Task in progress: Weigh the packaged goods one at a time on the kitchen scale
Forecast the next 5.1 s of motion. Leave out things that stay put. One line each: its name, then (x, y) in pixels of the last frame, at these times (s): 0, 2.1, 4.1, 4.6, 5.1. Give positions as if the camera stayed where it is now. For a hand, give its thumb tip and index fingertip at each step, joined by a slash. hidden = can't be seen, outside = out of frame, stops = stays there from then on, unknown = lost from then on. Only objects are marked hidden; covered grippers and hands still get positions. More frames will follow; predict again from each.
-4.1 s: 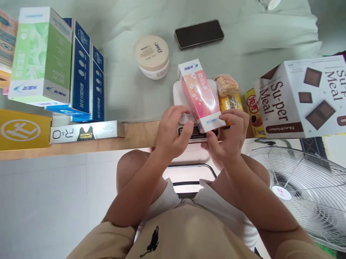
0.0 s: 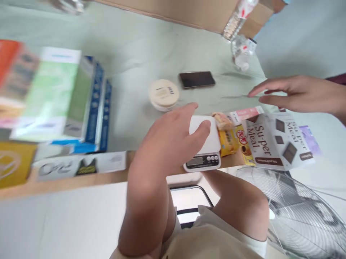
white and black R&O toothpaste box: (81, 165) (201, 134) (254, 106) (250, 110) (252, 109)
left hand: (203, 120)/(197, 112) (186, 111)/(184, 119) (237, 99)/(249, 108) (234, 99)/(250, 107) (244, 94)/(248, 109)

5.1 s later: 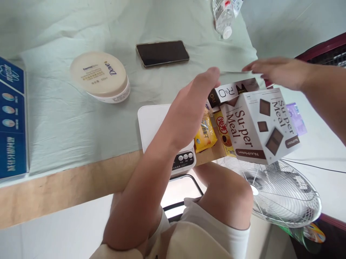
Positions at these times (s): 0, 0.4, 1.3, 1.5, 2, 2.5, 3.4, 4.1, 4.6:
green and white toothpaste box: outside outside outside outside (20, 146) (172, 136) (173, 129) (174, 117) (206, 58)
left hand: (213, 68)/(221, 92) (200, 63)/(210, 91) unknown
right hand: (244, 81)/(239, 81) (252, 102)/(247, 90) outside outside (49, 237)/(23, 216) (166, 172)/(167, 152) (190, 169)/(190, 161) (206, 157)/(197, 147) (256, 163)/(236, 144)

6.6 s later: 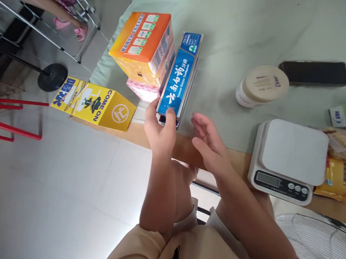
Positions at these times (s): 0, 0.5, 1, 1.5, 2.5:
blue Yunnan Baiyao toothpaste box: (180, 76) (216, 63) outside (332, 159) (313, 151)
left hand: (168, 108)/(165, 99) (202, 128)/(185, 97) outside/(326, 150) (294, 172)/(284, 154) (336, 172)/(310, 139)
right hand: (190, 136)/(193, 115) (225, 168)/(212, 105) (338, 246)/(332, 167) (333, 213)/outside (326, 183)/(340, 160)

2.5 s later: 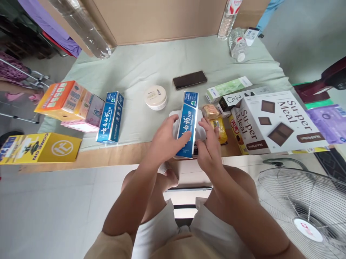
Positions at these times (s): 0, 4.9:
blue Yunnan Baiyao toothpaste box: (187, 125) (249, 85)
left hand: (188, 132)/(182, 120) (93, 132)/(97, 131)
right hand: (198, 140)/(195, 125) (176, 172)/(175, 138)

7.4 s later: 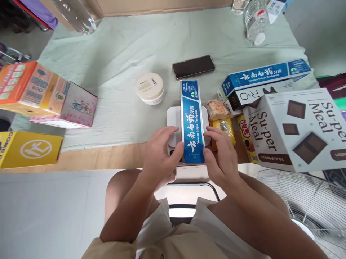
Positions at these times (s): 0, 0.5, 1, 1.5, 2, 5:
blue Yunnan Baiyao toothpaste box: (192, 121) (192, 122) (189, 119) (190, 98) (332, 50) (303, 49)
left hand: (179, 140)/(179, 130) (188, 146)/(182, 129) (191, 148)/(181, 124) (184, 128)/(170, 95) (265, 82)/(294, 55) (255, 66)/(264, 38)
right hand: (205, 148)/(202, 133) (203, 146)/(200, 130) (204, 147)/(197, 131) (277, 136)/(253, 118) outside unknown

